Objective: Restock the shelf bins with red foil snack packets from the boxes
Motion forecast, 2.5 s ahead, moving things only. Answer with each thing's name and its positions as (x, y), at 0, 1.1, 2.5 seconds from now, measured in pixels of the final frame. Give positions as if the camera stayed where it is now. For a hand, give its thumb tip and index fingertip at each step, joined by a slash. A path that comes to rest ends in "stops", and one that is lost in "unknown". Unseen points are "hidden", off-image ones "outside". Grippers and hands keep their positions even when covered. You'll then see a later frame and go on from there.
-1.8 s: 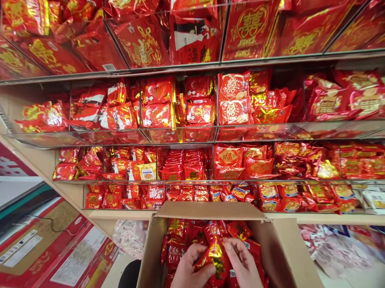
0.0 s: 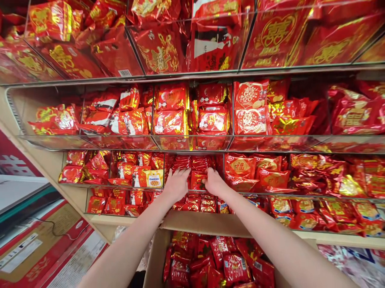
red and gold foil snack packet: (199, 179) (200, 171) (200, 181)
left hand: (185, 181)/(191, 170) (188, 173)/(191, 168) (198, 176)/(194, 167)
right hand: (206, 181)/(204, 173) (202, 174)/(204, 164) (204, 182)/(204, 176)

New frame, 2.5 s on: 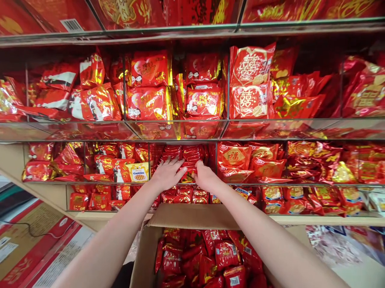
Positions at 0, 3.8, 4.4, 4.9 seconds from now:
red and gold foil snack packet: (226, 254) (221, 276) (235, 261) (200, 265)
left hand: (188, 169)/(184, 159) (212, 262)/(214, 257) (191, 261)/(193, 262) (210, 272)/(198, 237)
right hand: (194, 175)/(195, 169) (236, 260)/(227, 266) (252, 247)/(245, 249) (224, 264)/(221, 247)

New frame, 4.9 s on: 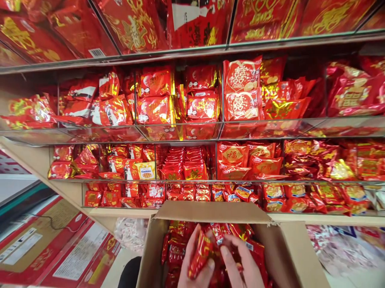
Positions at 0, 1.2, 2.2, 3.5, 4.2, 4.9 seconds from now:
red and gold foil snack packet: (202, 254) (219, 233) (191, 171) (195, 172) stops
red and gold foil snack packet: hidden hidden hidden (221, 263) (217, 251) (222, 231)
left hand: (209, 257)/(199, 228) (201, 236)/(199, 228) (196, 178)/(195, 164) unknown

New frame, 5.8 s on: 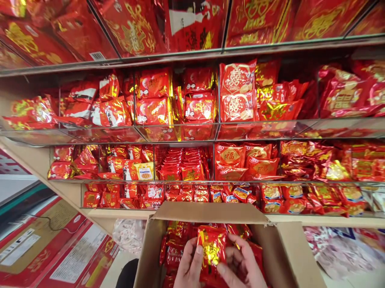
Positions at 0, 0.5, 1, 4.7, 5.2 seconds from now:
red and gold foil snack packet: (212, 248) (211, 235) (209, 174) (194, 170) (194, 170)
left hand: (201, 245)/(204, 238) (203, 245)/(203, 241) (195, 175)/(192, 157) (197, 172)/(200, 159) (198, 175)/(202, 162)
right hand: (225, 256)/(231, 235) (225, 250)/(227, 238) (213, 183)/(209, 174) unknown

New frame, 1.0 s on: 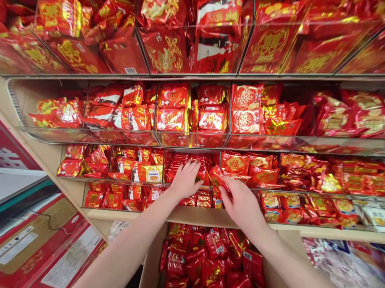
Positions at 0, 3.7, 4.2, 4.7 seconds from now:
red and gold foil snack packet: (219, 180) (201, 177) stops
left hand: (203, 181)/(201, 164) (204, 178)/(206, 166) (204, 181)/(209, 169) (215, 250)/(209, 223)

